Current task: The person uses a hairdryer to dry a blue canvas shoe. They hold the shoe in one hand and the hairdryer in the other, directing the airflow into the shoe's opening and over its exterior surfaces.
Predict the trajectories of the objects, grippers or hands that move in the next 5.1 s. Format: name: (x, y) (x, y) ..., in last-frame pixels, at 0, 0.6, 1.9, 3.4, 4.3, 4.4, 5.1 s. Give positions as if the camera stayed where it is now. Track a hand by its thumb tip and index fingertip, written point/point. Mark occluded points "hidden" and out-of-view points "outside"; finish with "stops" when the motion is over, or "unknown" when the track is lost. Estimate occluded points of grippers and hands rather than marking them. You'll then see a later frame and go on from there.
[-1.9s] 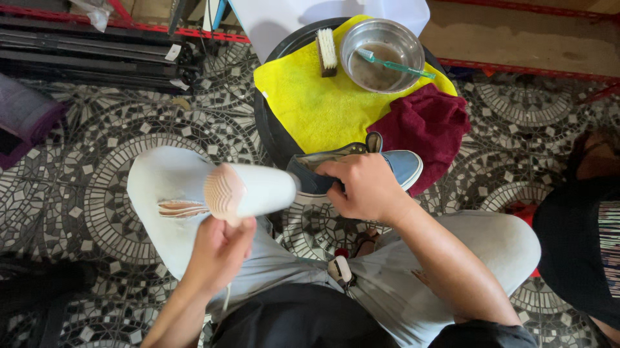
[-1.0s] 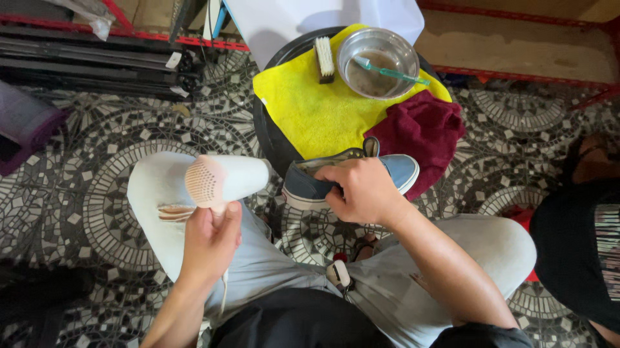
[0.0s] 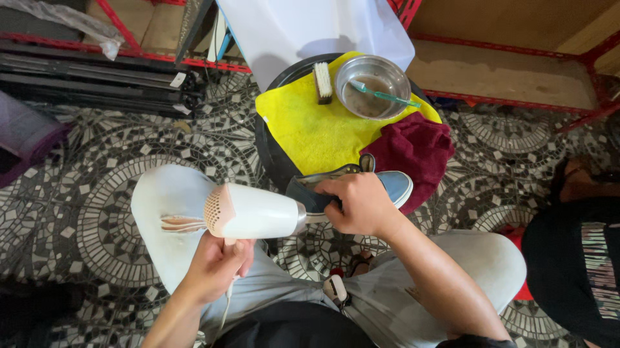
white and pink hairdryer: (252, 213) (231, 190) (239, 205) (258, 224) (248, 210) (251, 210) (253, 213)
blue canvas shoe: (349, 191) (349, 193) (326, 176) (322, 171) (324, 176) (327, 176) (325, 168)
left hand: (244, 240)/(240, 269) (239, 219)/(236, 237) (247, 232)/(240, 265) (267, 257)/(257, 245) (252, 237)/(251, 271) (254, 236)/(251, 270) (253, 246)/(267, 248)
right hand: (335, 208)/(318, 192) (314, 199)/(319, 186) (327, 183)/(324, 186) (307, 183)/(304, 193) (318, 182)/(314, 194) (319, 181)/(317, 193) (351, 186)/(352, 196)

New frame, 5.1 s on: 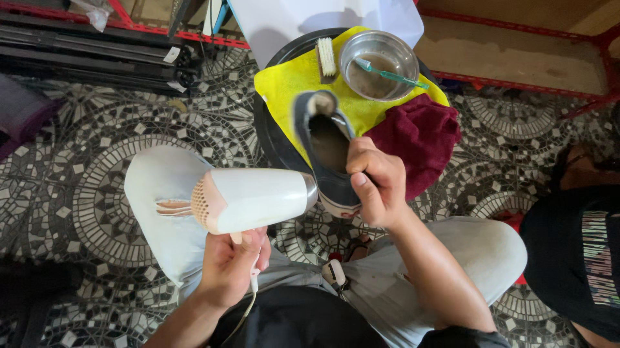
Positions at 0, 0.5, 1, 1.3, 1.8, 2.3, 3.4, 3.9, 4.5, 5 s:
white and pink hairdryer: (252, 199) (257, 195) (271, 191) (279, 188) (324, 187) (327, 178) (322, 171) (280, 149) (289, 167) (288, 170)
blue canvas shoe: (329, 153) (317, 151) (331, 145) (334, 144) (334, 140) (333, 142) (334, 140) (335, 144) (335, 149) (334, 156)
left hand: (252, 234)/(267, 235) (256, 224)/(257, 254) (270, 218)/(269, 254) (279, 215)/(275, 249) (324, 218)/(319, 246) (338, 198)/(326, 219) (326, 195)/(324, 217) (286, 175)/(288, 194) (288, 193)/(289, 213) (285, 194)/(284, 227)
right hand: (357, 173)/(356, 183) (342, 165)/(360, 172) (351, 165)/(379, 159) (350, 181)/(384, 142) (351, 179)/(369, 151) (340, 188)/(367, 153) (336, 186)/(362, 152) (340, 184)/(362, 158) (347, 189)/(368, 170) (351, 195)/(369, 173)

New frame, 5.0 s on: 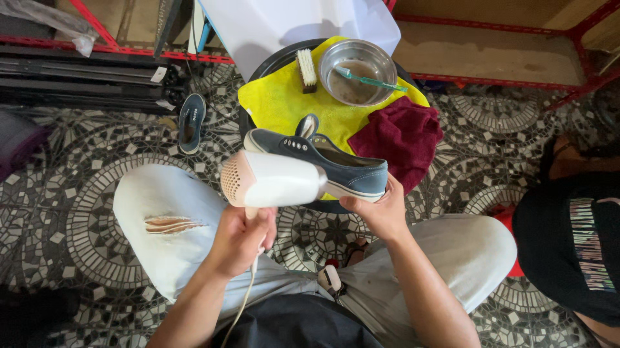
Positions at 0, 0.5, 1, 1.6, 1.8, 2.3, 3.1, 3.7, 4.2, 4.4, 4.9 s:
white and pink hairdryer: (271, 180) (254, 167) (244, 161) (219, 152) (242, 163) (231, 154) (233, 153) (209, 139) (217, 143) stops
left hand: (269, 203)/(271, 236) (251, 192)/(260, 212) (246, 186)/(248, 201) (229, 171)/(226, 182) (239, 186)/(248, 206) (238, 178)/(231, 198) (234, 170)/(232, 193) (220, 159)/(208, 176) (224, 167)/(219, 187) (231, 167)/(222, 193) (225, 164)/(218, 185)

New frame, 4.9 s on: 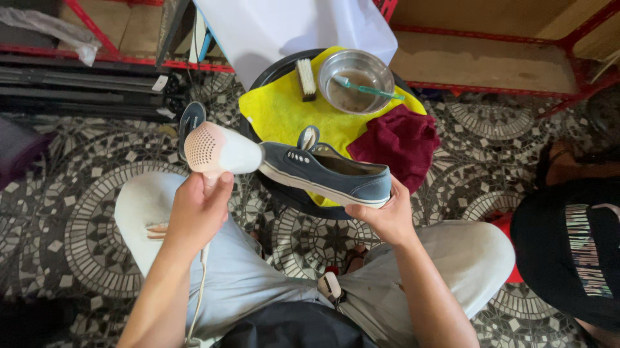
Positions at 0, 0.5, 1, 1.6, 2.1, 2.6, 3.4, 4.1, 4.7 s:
white and pink hairdryer: (222, 151) (235, 160) (246, 163) (244, 158) (254, 161) (241, 157) (256, 161) stops
blue canvas shoe: (323, 172) (324, 171) (324, 170) (325, 167) (327, 164) stops
left hand: (228, 172)/(221, 193) (239, 183)/(230, 207) (247, 184)/(242, 205) (247, 183)/(242, 201) (255, 187)/(250, 206) (250, 180)/(240, 197) (261, 189)/(254, 205) (255, 184)/(254, 205) (258, 181)/(257, 200)
right hand: (345, 208)/(361, 182) (344, 206)/(360, 180) (345, 205)/(362, 181) (344, 201)/(362, 180) (345, 198)/(362, 179) (340, 196)/(359, 177) stops

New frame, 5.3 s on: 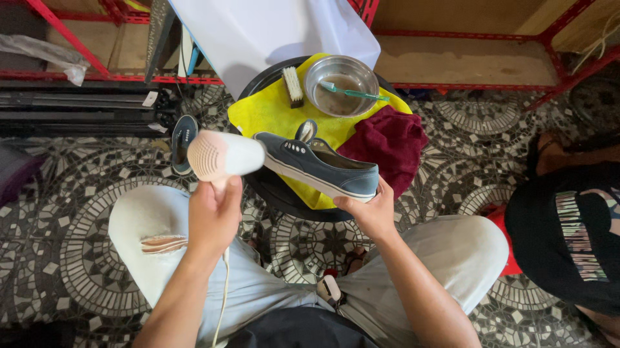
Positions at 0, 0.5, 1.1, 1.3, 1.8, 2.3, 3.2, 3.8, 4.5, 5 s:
white and pink hairdryer: (225, 156) (238, 161) (241, 163) (232, 162) (243, 173) (250, 185) (258, 169) (271, 168) (264, 169) (270, 171)
blue canvas shoe: (316, 165) (313, 166) (314, 166) (311, 165) (307, 162) (298, 166) (297, 169) (301, 167) (311, 167) (313, 168)
left hand: (234, 175)/(235, 193) (243, 186)/(242, 192) (246, 184)/(242, 202) (240, 182)/(236, 200) (256, 201)/(266, 194) (261, 227)/(263, 224) (266, 203)/(256, 200) (277, 200)/(268, 197) (268, 206)/(262, 210) (271, 205)/(268, 210)
right hand: (329, 197)/(347, 181) (328, 198)/(345, 181) (328, 198)/(344, 180) (323, 196)/(340, 175) (303, 200)/(337, 176) (286, 216)/(326, 184) (308, 158)/(318, 159) (306, 162)/(310, 166) (320, 161)/(323, 165) (316, 181)/(309, 156)

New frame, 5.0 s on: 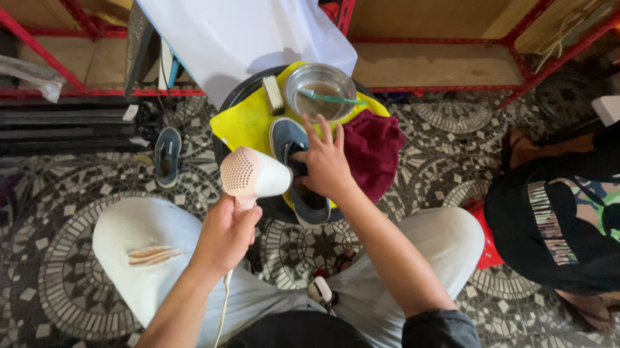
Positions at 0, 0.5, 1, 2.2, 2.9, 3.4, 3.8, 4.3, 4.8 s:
white and pink hairdryer: (255, 175) (256, 170) (258, 156) (267, 168) (255, 171) (249, 176) (261, 191) (264, 178) (253, 161)
blue canvas shoe: (297, 171) (299, 173) (301, 173) (304, 170) (302, 177) (301, 188) (296, 203) stops
left hand: (258, 209)/(254, 214) (259, 201)/(255, 208) (260, 189)/(256, 195) (271, 196)/(263, 188) (264, 198)/(254, 201) (254, 203)/(246, 204) (266, 212)/(253, 220) (274, 199)/(259, 207) (263, 183)/(252, 199)
right hand: (301, 184)/(293, 160) (292, 136)/(292, 137) (294, 129)/(294, 132) (306, 124)/(304, 137) (297, 168)/(318, 138) (304, 160)/(320, 167) (297, 172)/(313, 181) (298, 157)/(304, 168) (296, 153)/(301, 164)

